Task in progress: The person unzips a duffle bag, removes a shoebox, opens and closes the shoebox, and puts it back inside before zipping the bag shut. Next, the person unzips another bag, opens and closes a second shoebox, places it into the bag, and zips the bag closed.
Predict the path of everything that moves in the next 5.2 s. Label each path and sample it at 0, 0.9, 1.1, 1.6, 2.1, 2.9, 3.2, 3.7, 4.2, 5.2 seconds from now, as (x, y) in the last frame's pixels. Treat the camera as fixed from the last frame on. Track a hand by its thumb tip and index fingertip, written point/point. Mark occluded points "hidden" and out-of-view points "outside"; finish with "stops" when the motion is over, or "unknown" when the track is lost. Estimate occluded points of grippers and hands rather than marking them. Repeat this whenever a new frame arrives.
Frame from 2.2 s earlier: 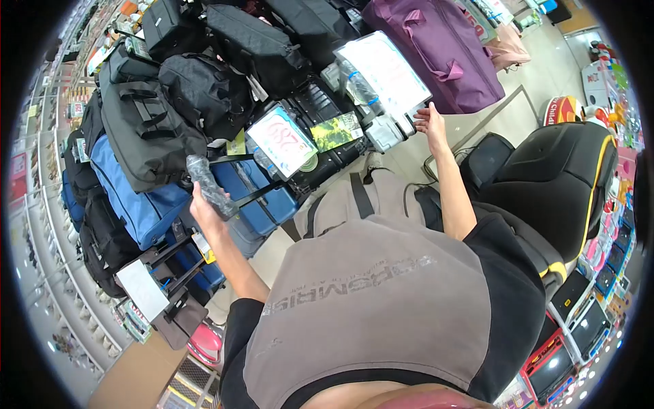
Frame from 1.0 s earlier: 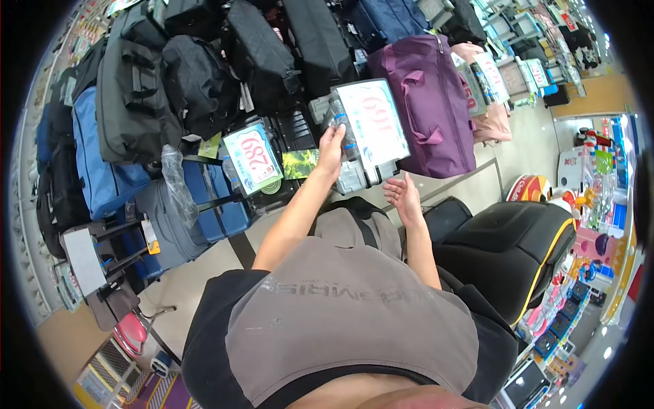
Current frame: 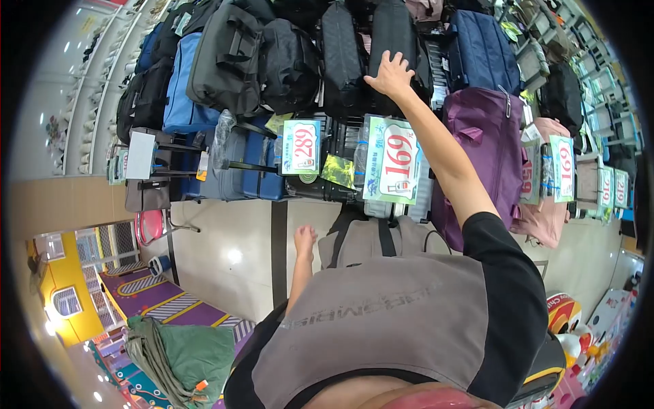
black duffle bag: (394, 49) (405, 49) (429, 41) (365, 161) (247, 201) (274, 208) (277, 203) (276, 210) (278, 211) (289, 206)
left hand: (309, 224)/(310, 226) (273, 217)/(277, 218) (276, 210)/(281, 211) (244, 160)/(262, 159) (224, 174)/(242, 170) (245, 178)/(258, 177) (219, 182)/(233, 181) (228, 183)/(231, 184) stops
right hand: (369, 77)/(391, 53) (408, 17)/(439, 19) (450, 5)/(452, 3) (359, 230)/(441, 124) (275, 260)/(246, 202) (296, 243)/(273, 203) (309, 234)/(291, 197) (228, 198)/(229, 184) (228, 195)/(234, 192) (373, 232)/(378, 234)

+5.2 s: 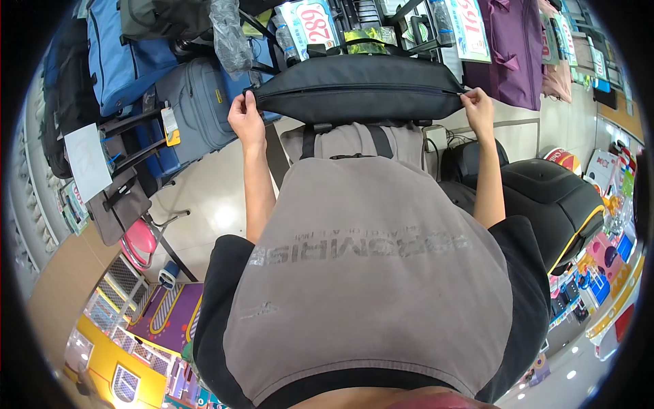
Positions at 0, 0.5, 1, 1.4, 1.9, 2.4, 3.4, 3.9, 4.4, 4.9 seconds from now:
black duffle bag: (358, 90) (361, 87) (360, 62) (367, 70) (381, 79) (397, 97) (412, 190) stops
navy and white shoebox: hidden hidden (367, 88) (367, 88) (383, 101) (379, 97) (385, 109) (417, 50) (378, 66) (375, 74)
left hand: (249, 92)/(253, 96) (265, 93)/(262, 92) (337, 112)/(331, 109) (341, 103)/(330, 88) (332, 75)/(302, 57) (324, 92)/(313, 84) (256, 99)/(293, 84) (283, 109)/(297, 72) (312, 103)/(320, 81) (368, 146)/(327, 106)
right hand: (462, 95)/(466, 97) (419, 86)/(422, 82) (385, 27)/(384, 14) (373, 93)/(371, 65) (380, 129)/(363, 83) (382, 129)/(368, 88) (410, 154)/(382, 116) (519, 63)/(483, 35) (451, 76)/(443, 66) (435, 56)/(440, 52)

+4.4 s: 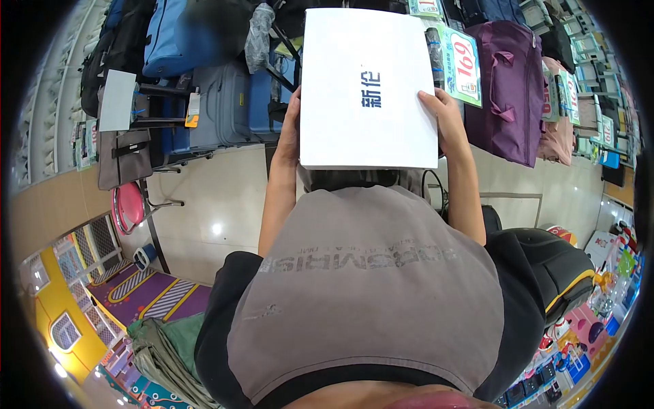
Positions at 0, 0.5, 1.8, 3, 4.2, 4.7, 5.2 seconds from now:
navy and white shoebox: (368, 90) (363, 96) (358, 87) (397, 79) (396, 88) (377, 90) (368, 81)
white tissue paper: hidden hidden (348, 81) (380, 82) (433, 110) (433, 110) hidden
left hand: (296, 97)/(313, 89) (335, 146)/(310, 105) (275, 115)/(270, 106) (343, 145)/(344, 138) (337, 142)/(341, 132) (352, 143)/(324, 92) (305, 114)/(307, 100)
right hand: (418, 94)/(420, 91) (406, 76)/(419, 79) (406, 128)/(403, 124) (375, 105)/(388, 66) (459, 95)/(456, 83) (431, 86)/(415, 94) (432, 86)/(410, 85)

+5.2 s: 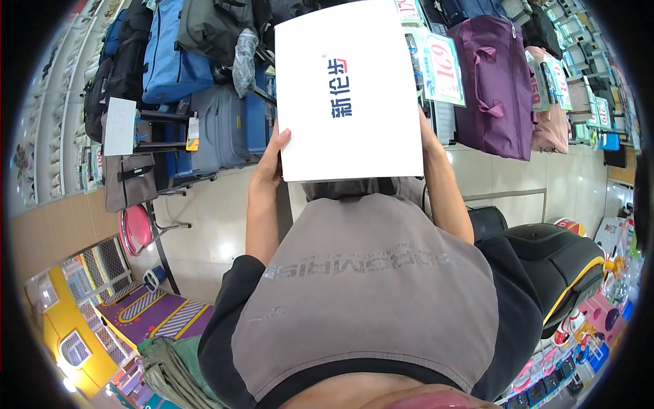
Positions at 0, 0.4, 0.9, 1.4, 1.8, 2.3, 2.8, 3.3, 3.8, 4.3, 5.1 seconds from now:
black duffle bag: (341, 169) (341, 169) (341, 169) (348, 142) (347, 123) (324, 105) (317, 91) (340, 92) (289, 76) (287, 80) (309, 97)
navy and white shoebox: (349, 94) (340, 93) (423, 84) (496, 77) (525, 92) (532, 94) (517, 88) (474, 79) (363, 84) (358, 97) (443, 53)
left hand: (288, 131)/(292, 119) (289, 130)/(291, 107) (267, 127)/(262, 129) (327, 152)/(328, 146) (331, 137)/(334, 131) (252, 103)/(261, 94) (293, 81)/(301, 67) (331, 107)/(329, 116) (325, 82)/(321, 85) (283, 83)/(281, 93) (311, 89)/(294, 73)
right hand: (406, 91)/(388, 93) (395, 97)/(395, 80) (482, 105)/(455, 87) (505, 114)/(472, 92) (513, 110)/(474, 87) (513, 115)/(480, 89) (496, 103)/(468, 84) (485, 109)/(464, 94) (435, 99)/(411, 95) (407, 79)/(399, 87) (447, 101)/(420, 88)

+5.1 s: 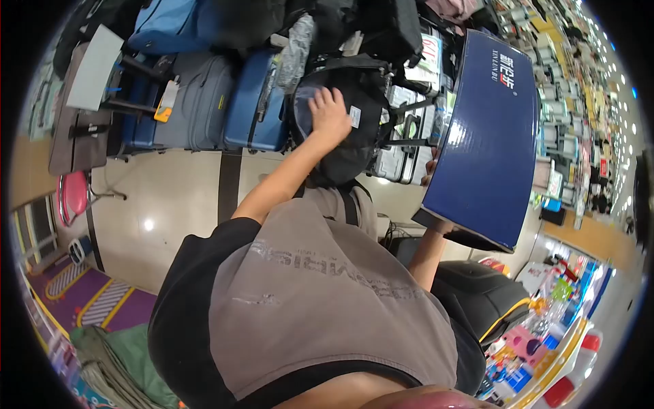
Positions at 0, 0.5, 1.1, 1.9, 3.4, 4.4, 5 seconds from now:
black duffle bag: (345, 123) (355, 128) (358, 133) (357, 140) (380, 118) (362, 113) (358, 109)
navy and white shoebox: (480, 141) (449, 139) (463, 133) (491, 211) (504, 151) (479, 144) (479, 144)
left hand: (342, 111)/(334, 88) (366, 116)/(368, 103) (359, 126)/(361, 112) (414, 87)/(403, 90) (387, 77)/(380, 72) (384, 59)/(372, 57) (377, 51)/(366, 50)
right hand: (466, 178)/(448, 158) (457, 176)/(437, 157) (481, 189)/(463, 168) (479, 191)/(447, 163) (515, 162)/(532, 157) (344, 111)/(352, 104) (360, 97)/(372, 103)

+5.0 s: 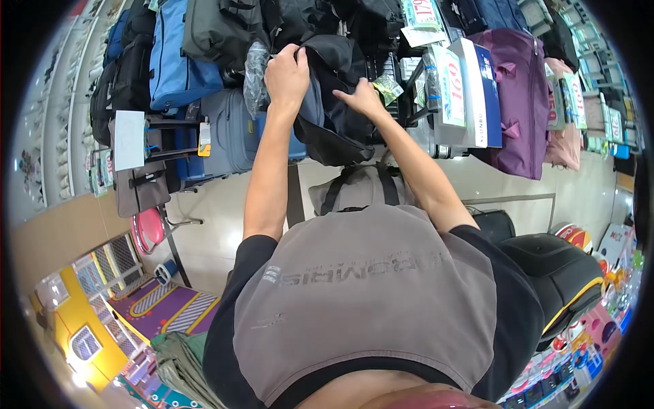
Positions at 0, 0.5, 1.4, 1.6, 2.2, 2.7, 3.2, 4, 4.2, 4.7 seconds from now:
black duffle bag: (332, 102) (354, 95) (364, 104) (361, 104) (361, 99) (331, 119) (323, 109) (314, 114) (327, 119) (321, 132)
navy and white shoebox: (474, 94) (474, 94) (481, 92) (481, 90) (533, 129) (461, 101) (396, 90) (358, 92) (360, 92) (312, 93)
left hand: (303, 48)/(299, 51) (261, 54)/(257, 59) (312, 65)/(314, 48) (335, 67)/(349, 51) (339, 32)/(333, 37) (337, 36)/(336, 38) (327, 36)/(327, 33) (310, 63)/(307, 57) (310, 105)/(301, 98) (330, 142)/(328, 144)
right hand: (342, 88)/(360, 88) (456, 105)/(453, 119) (472, 130)/(509, 124) (475, 134)/(505, 119) (554, 182)/(576, 164) (540, 216)/(548, 163) (461, 133)/(469, 116) (387, 130)/(436, 110) (390, 127)/(438, 111) (323, 124)/(371, 98)

